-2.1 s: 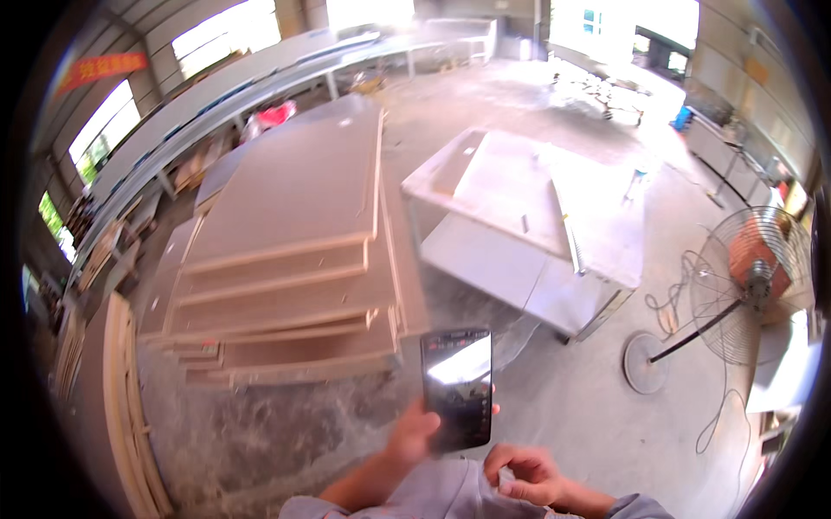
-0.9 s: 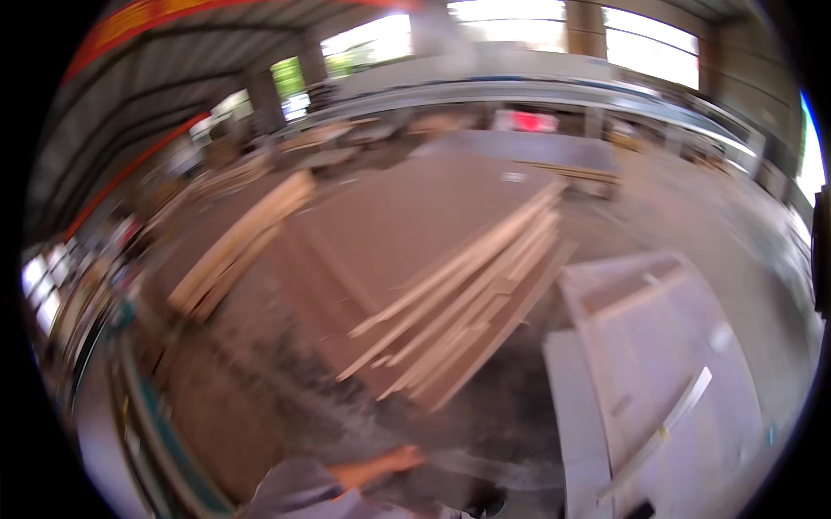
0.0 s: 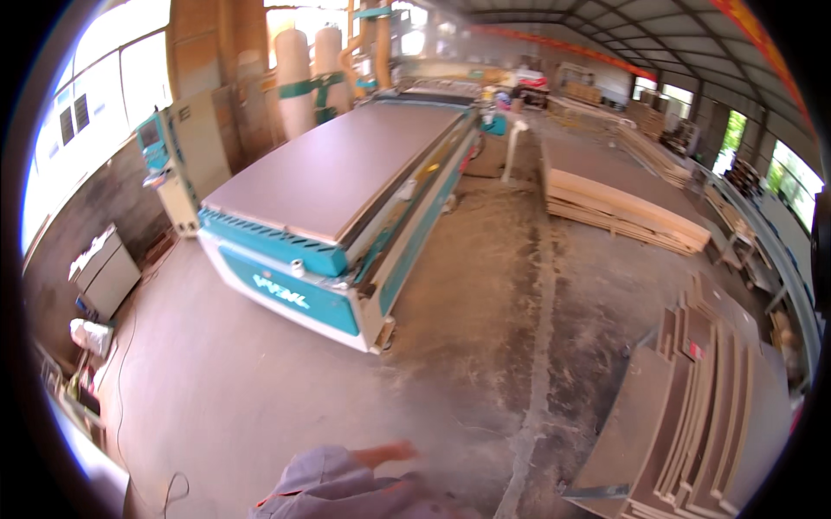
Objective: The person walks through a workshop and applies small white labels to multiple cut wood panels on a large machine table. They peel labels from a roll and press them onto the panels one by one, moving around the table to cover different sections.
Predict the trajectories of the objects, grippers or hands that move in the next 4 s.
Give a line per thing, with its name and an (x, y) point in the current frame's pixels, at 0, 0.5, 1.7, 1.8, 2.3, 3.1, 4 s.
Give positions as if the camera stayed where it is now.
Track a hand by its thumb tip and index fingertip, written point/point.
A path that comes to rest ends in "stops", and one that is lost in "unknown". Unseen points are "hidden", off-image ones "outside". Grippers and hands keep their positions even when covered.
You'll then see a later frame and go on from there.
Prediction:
roll of white labels: (297, 267) (297, 267) hidden hidden hidden (530, 405) outside
left hand: (418, 451)/(413, 444) (356, 431)/(348, 433) (413, 255)/(415, 251) (422, 255)/(424, 252) (499, 269)/(505, 268) (525, 391)/(538, 408) outside
right hand: (530, 483)/(535, 478) (506, 419)/(507, 419) (458, 321)/(463, 325) (457, 319)/(461, 323) (476, 324)/(479, 324) (523, 396)/(540, 412) outside

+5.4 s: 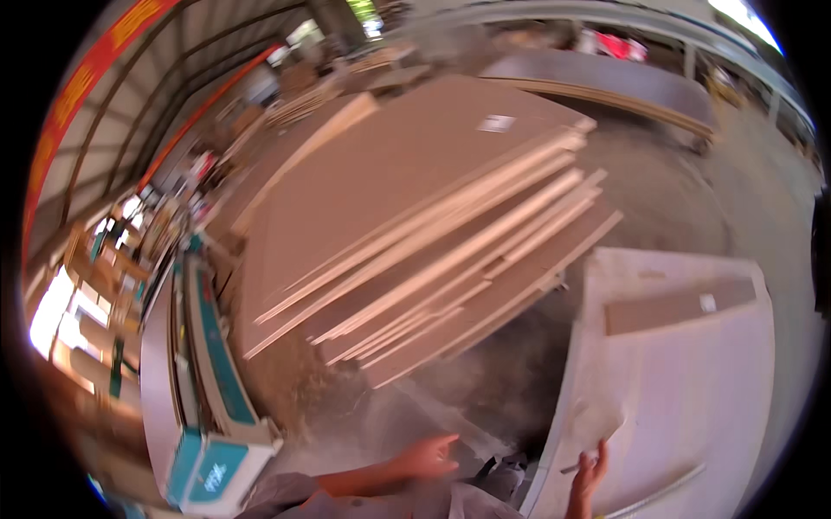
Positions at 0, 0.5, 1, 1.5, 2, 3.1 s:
white folded face mask: (599, 428) (237, 428) (196, 405) (188, 377) (162, 319) (157, 255)
left hand: (451, 462)/(452, 436) (302, 437)/(293, 414) (245, 433)/(246, 435) (222, 405)/(226, 410) (195, 345)/(196, 348) (177, 277)/(179, 277)
right hand: (602, 437)/(619, 421) (335, 425)/(335, 422) (218, 372)/(220, 372) (120, 358)/(120, 367) (139, 313)/(136, 318) (183, 257)/(187, 257)

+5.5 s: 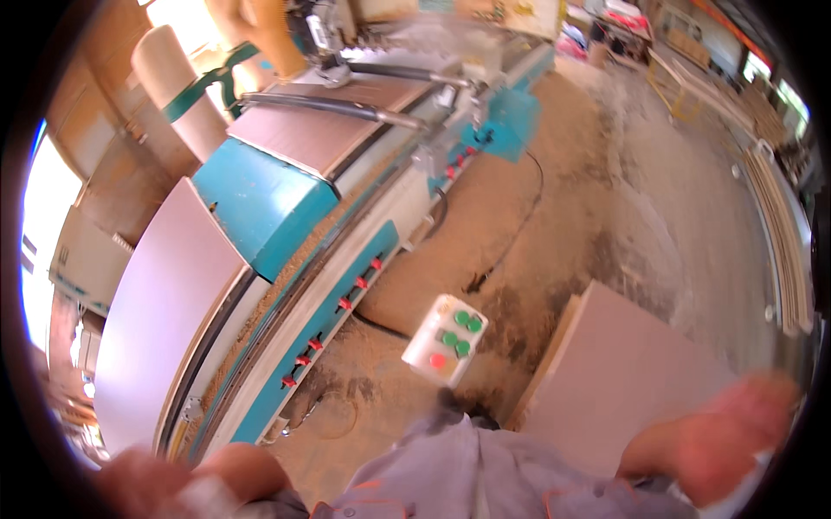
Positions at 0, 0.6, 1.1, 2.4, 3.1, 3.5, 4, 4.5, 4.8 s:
roll of white labels: hidden (440, 349) (454, 333) (439, 340) (447, 336) (455, 331) (463, 337) (467, 329) (486, 275)
left hand: outside/(167, 503) (433, 335)/(428, 328) (465, 345)/(434, 339) (424, 343)/(411, 340) (440, 335)/(438, 334) (450, 325)/(453, 325) (449, 340)/(461, 341) (448, 352)/(455, 355) (425, 353)/(429, 356)

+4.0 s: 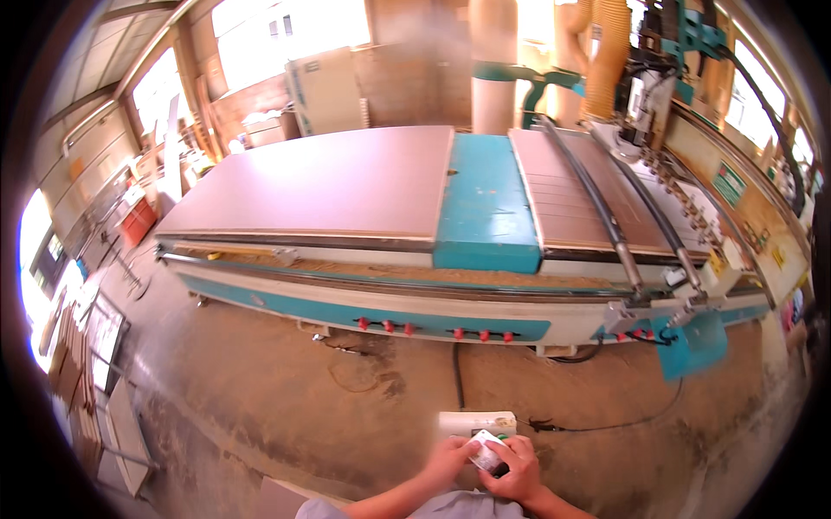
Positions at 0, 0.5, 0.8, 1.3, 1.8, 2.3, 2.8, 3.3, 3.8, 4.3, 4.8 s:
roll of white labels: (487, 452) (495, 453) (551, 437) (558, 517) (561, 499) (559, 493) (572, 481) (611, 478) (639, 473) (703, 414) (771, 340)
left hand: (478, 442)/(483, 451) (467, 445)/(468, 451) (457, 429)/(456, 432) (507, 452)/(496, 426) (510, 455)/(501, 426) (513, 451)/(503, 422) (503, 450)/(493, 424) (482, 453)/(470, 426) (462, 443)/(448, 428) (657, 365)/(641, 358) (769, 344)/(766, 343)
right hand: (479, 471)/(488, 447) (485, 467)/(495, 443) (545, 444)/(559, 424) (553, 516)/(564, 511) (558, 495)/(566, 490) (550, 495)/(553, 491) (568, 481)/(564, 479) (615, 485)/(613, 480) (636, 470)/(632, 470) (702, 410)/(705, 413) (767, 343)/(779, 339)

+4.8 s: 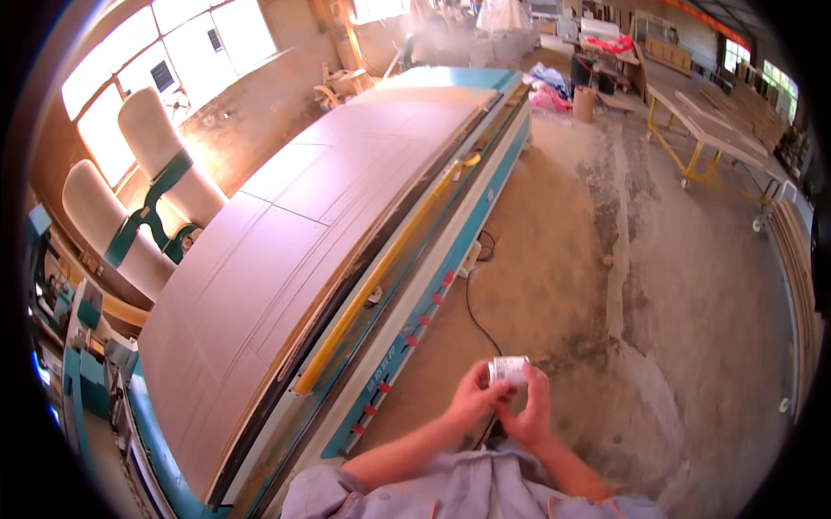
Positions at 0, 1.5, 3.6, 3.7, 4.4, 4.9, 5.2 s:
roll of white labels: (508, 372) (505, 477) outside outside outside (472, 459) (463, 413)
black air blow gun with blue hose: (408, 517) (408, 517) hidden hidden (295, 478) (356, 302) (440, 212)
left hand: (509, 382)/(506, 368) (499, 479)/(493, 484) outside outside (440, 518)/(437, 514) (452, 444)/(452, 443) (448, 391)/(446, 393)
right hand: (497, 401)/(526, 366) (490, 397)/(470, 402) outside outside (327, 501)/(325, 482) (378, 324)/(380, 316) (449, 236)/(453, 231)

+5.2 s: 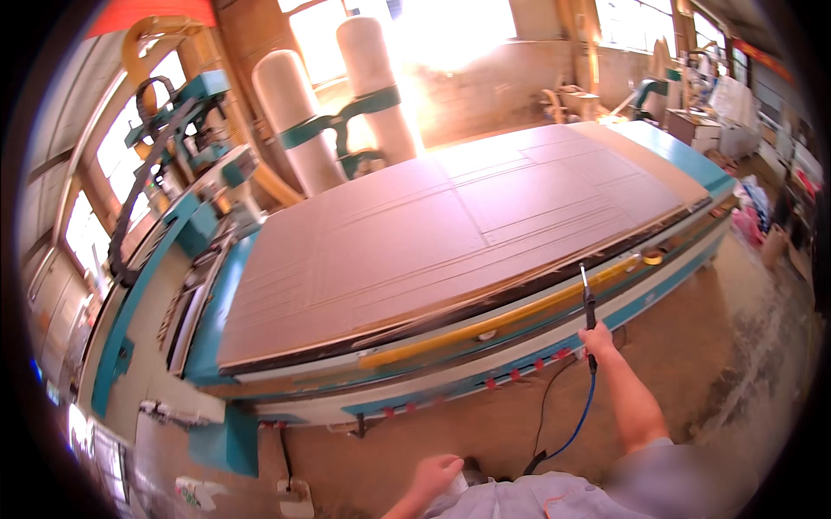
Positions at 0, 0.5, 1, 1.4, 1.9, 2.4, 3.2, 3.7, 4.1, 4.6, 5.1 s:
roll of white labels: (454, 484) (502, 408) (572, 343) (639, 287) (662, 228) (665, 183) (667, 215) (650, 230) (645, 227) (656, 234) (640, 268)
black air blow gun with blue hose: (590, 306) (691, 295) (713, 315) (701, 284) (705, 243) (678, 172) (672, 169) stops
left hand: (462, 461)/(461, 459) (513, 388)/(511, 393) (575, 326)/(576, 336) (637, 280)/(637, 283) (661, 221)/(658, 226) (669, 185)/(658, 180) (669, 215)/(654, 219) (648, 225)/(639, 233) (642, 224)/(640, 229) (654, 234)/(650, 241) (642, 264)/(633, 271)
right hand: (582, 332)/(589, 329) (680, 315)/(686, 314) (704, 331)/(708, 329) (702, 296)/(703, 294) (707, 245)/(710, 244) (680, 182)/(680, 173) (668, 206)/(667, 207) (646, 216)/(637, 206) (656, 218)/(646, 208) (663, 230)/(657, 224) (609, 226)/(610, 227)

